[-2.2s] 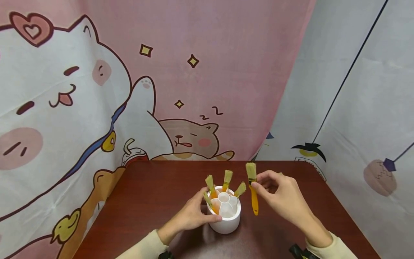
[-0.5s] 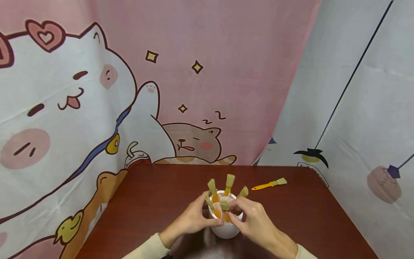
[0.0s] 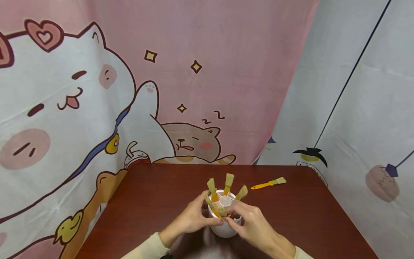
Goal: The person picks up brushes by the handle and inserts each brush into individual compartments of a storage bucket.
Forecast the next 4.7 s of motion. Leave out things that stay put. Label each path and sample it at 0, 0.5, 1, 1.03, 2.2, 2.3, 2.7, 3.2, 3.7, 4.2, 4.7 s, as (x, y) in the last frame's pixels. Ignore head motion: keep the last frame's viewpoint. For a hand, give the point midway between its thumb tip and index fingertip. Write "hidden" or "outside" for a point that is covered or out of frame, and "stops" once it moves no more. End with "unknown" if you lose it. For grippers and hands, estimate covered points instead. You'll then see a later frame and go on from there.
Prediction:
right hand: (230, 218) (230, 222) (231, 221) (231, 220) (253, 193) (255, 190) (262, 181) (268, 176) (271, 177) (274, 178) (275, 179)

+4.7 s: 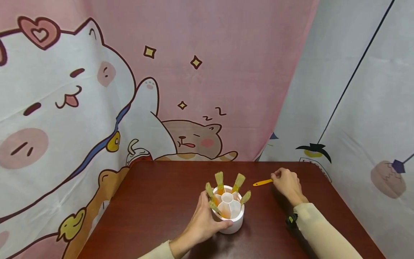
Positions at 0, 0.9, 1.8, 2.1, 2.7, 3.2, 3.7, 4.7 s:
paintbrush with orange-yellow handle: (270, 181) (268, 181) (275, 182) (276, 181) (276, 180) (281, 179) (287, 178) (256, 180)
right hand: (278, 176) (279, 181) (281, 178) (281, 178) (278, 174) (276, 169) (271, 168) (255, 177)

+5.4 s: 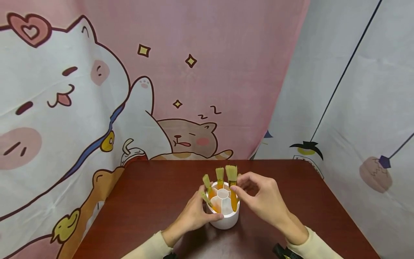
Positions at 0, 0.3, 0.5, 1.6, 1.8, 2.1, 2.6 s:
paintbrush with orange-yellow handle: (233, 189) (230, 195) (229, 198) (223, 211) stops
right hand: (239, 189) (237, 197) (236, 201) (232, 215) stops

